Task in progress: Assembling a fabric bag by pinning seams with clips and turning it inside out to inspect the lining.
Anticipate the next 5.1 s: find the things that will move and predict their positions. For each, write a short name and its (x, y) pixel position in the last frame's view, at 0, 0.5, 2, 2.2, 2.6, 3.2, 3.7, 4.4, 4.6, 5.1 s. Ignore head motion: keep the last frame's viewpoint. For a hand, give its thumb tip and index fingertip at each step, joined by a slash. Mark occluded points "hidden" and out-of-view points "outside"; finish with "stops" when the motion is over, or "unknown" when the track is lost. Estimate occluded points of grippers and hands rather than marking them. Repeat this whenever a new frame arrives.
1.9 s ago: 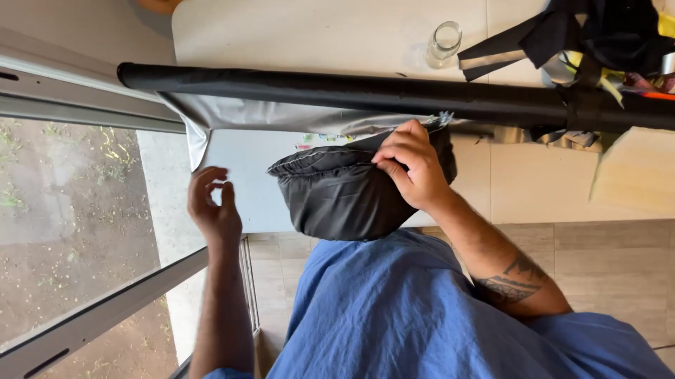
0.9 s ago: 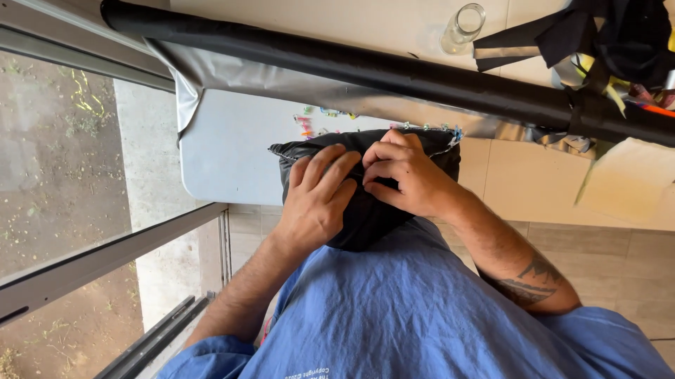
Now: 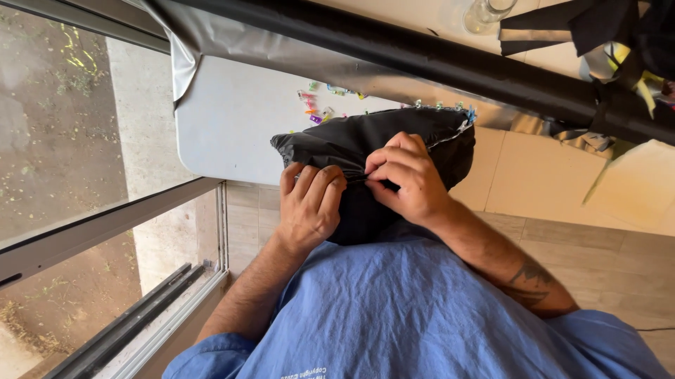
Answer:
black fabric bag with yellow pockets: (369, 168) (357, 160) (356, 167) (353, 167) (354, 171) (356, 170) (352, 168) (319, 152) (294, 140) (262, 127)
left hand: (336, 181)/(341, 183) (321, 181)/(327, 176) (322, 181)/(324, 188) (298, 187)/(306, 188) (320, 188)/(319, 187) (311, 190)/(323, 190) (317, 182)/(317, 182) (289, 185)/(299, 194) (256, 183)/(282, 189) (233, 155)/(254, 170)
right hand: (362, 176)/(373, 181) (353, 171)/(361, 182) (337, 178)/(348, 184) (339, 178)/(349, 185) (338, 183)/(347, 186) (343, 179)/(353, 188) (338, 176)/(343, 184) (345, 92)/(345, 89) (333, 113)/(329, 112) (316, 117)/(319, 117)

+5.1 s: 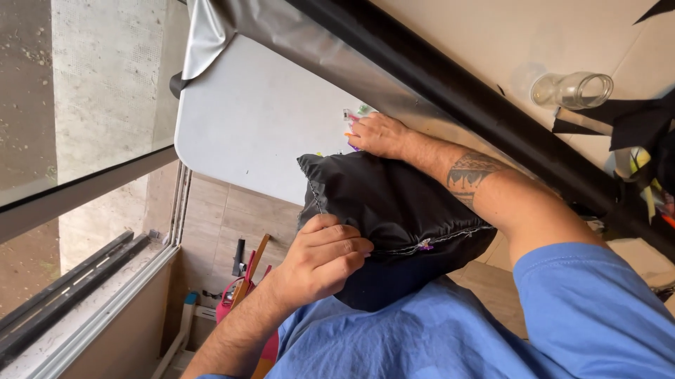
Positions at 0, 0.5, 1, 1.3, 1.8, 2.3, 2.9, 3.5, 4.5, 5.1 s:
black fabric bag with yellow pockets: (392, 223) (415, 223) (433, 249) (442, 266) (456, 283) (454, 256) (499, 266) (484, 264) (492, 253) (479, 253)
small translucent sewing clip: hidden (401, 119) (461, 250) (461, 263) hidden hidden hidden hidden hidden hidden
left hand: (362, 262)/(364, 265) (375, 258)/(378, 255) (424, 303)/(424, 274) (436, 323)/(438, 286) (484, 299)/(464, 294) (389, 200)/(395, 200) (437, 230)/(428, 221) (457, 209)/(452, 201) (450, 218)/(444, 210) (422, 201)/(422, 206)
right hand: (355, 138)/(359, 139) (398, 118)/(403, 117) (464, 247)/(476, 254) (465, 258)/(467, 257) (476, 272)/(486, 269) (535, 273)/(544, 268) (607, 276)/(603, 273) (593, 279)/(584, 269) (565, 253)/(571, 248) (568, 261)/(565, 258)

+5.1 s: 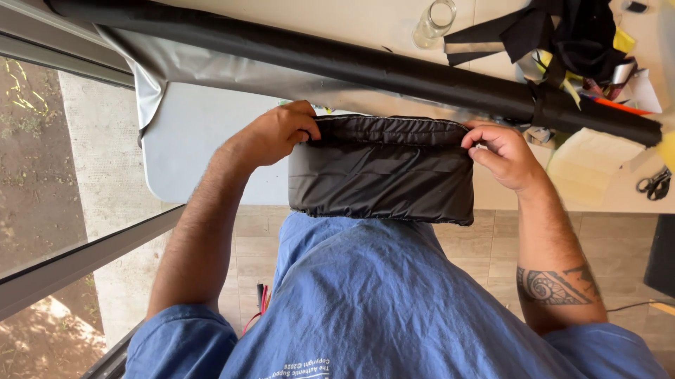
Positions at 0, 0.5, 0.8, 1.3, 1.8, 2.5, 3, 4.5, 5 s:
black fabric bag with yellow pockets: (382, 168) (381, 167) (386, 154) (390, 150) (390, 140) (384, 126) (376, 122) (369, 136) (364, 139)
left hand: (308, 137)/(310, 141) (297, 150)/(300, 147) (305, 123)/(305, 126) (303, 116)/(306, 121) (302, 102)/(305, 108) (301, 75)/(308, 71) (295, 122)/(284, 86) (275, 156)/(281, 153) (266, 158)/(272, 155)
right hand: (468, 151)/(466, 149) (463, 146)/(464, 143) (470, 130)/(474, 130) (475, 125)/(475, 129) (473, 108)/(476, 110) (452, 175)/(473, 125) (445, 133)/(457, 108) (447, 139)/(446, 142) (448, 140)/(447, 141)

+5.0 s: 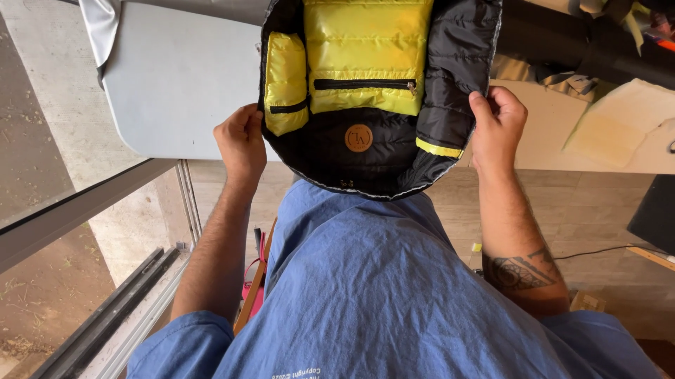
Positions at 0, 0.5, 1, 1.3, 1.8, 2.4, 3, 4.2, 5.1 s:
black fabric bag with yellow pockets: (374, 93) (372, 96) (370, 101) (371, 103) (371, 106) (370, 106) (369, 107) (427, 164) (397, 105)
left hand: (255, 114)/(261, 110) (256, 116)/(263, 113) (255, 120)/(263, 116) (252, 122)/(261, 118) (253, 126)/(260, 123) (251, 128)/(259, 126) (249, 128)/(257, 126) (495, 139)/(476, 152) (324, 96)/(278, 80)
right hand: (474, 95)/(473, 98) (471, 95)/(471, 101) (471, 96)/(470, 102) (472, 96)/(471, 101) (470, 97)/(469, 102) (470, 97)/(470, 101) (471, 99)/(471, 102) (502, 254)/(489, 244) (494, 80)/(487, 73)

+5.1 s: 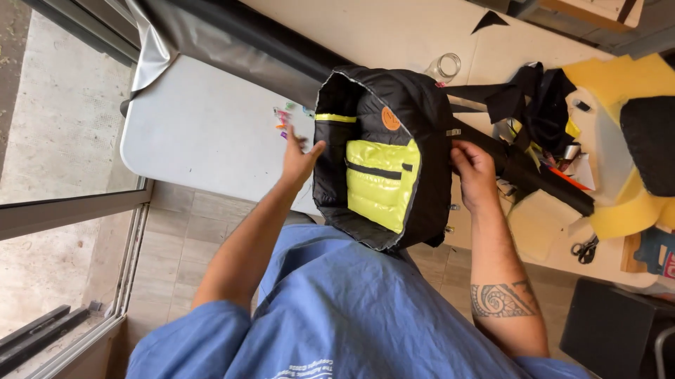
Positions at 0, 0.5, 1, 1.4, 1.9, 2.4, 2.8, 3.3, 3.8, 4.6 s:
black fabric bag with yellow pockets: (382, 158) (350, 160) (315, 170) (315, 169) (314, 173) (314, 171) (317, 165) (316, 170) (311, 167) (317, 166)
left hand: (325, 143)/(288, 126) (291, 152)/(282, 128) (262, 165)/(256, 144) (277, 148)/(250, 132) (256, 154)/(257, 137) (251, 155)/(258, 137) (291, 146)/(251, 110) (251, 150)/(255, 107) (243, 149)/(259, 112) (247, 122)/(254, 115)
right hand: (453, 148)/(449, 143) (412, 164)/(407, 164) (384, 172)/(378, 175) (361, 161)/(380, 156) (377, 163)/(377, 163) (377, 163)/(377, 163) (372, 156)/(373, 161) (381, 153)/(376, 159) (383, 155)/(381, 160) (383, 151)/(381, 156)

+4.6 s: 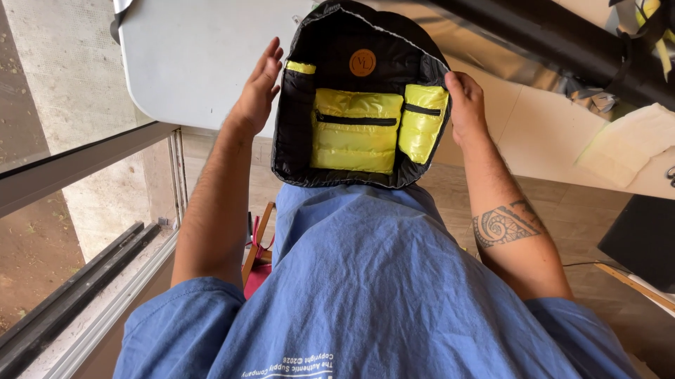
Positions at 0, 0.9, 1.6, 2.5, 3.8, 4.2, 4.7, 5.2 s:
black fabric bag with yellow pockets: (361, 99) (369, 98) (399, 139) (390, 164) (401, 170) (404, 159) (386, 158) (390, 150)
clear yellowish sewing clip: hidden hidden (428, 87) (409, 148) hidden hidden hidden hidden
green sewing clip: hidden hidden (474, 99) (452, 164) (459, 161) hidden hidden hidden
pink sewing clip: hidden hidden (498, 107) (475, 167) hidden (491, 148) (476, 165) hidden
pale blue sewing clip: hidden hidden (336, 69) hidden hidden hidden (324, 145) (272, 135)
left hand: (271, 56)/(277, 39) (285, 106)/(286, 63) (304, 145)/(305, 123) (390, 154)/(382, 141) (386, 151)/(384, 140) (363, 132)/(363, 125) (299, 131)/(322, 113) (273, 132)/(280, 139)
right hand: (448, 74)/(444, 79) (451, 97)/(456, 87) (466, 162)/(477, 155) (452, 208)/(455, 180) (449, 159)/(453, 153) (521, 118)/(499, 117) (468, 172)/(465, 167) (540, 134)/(523, 144)

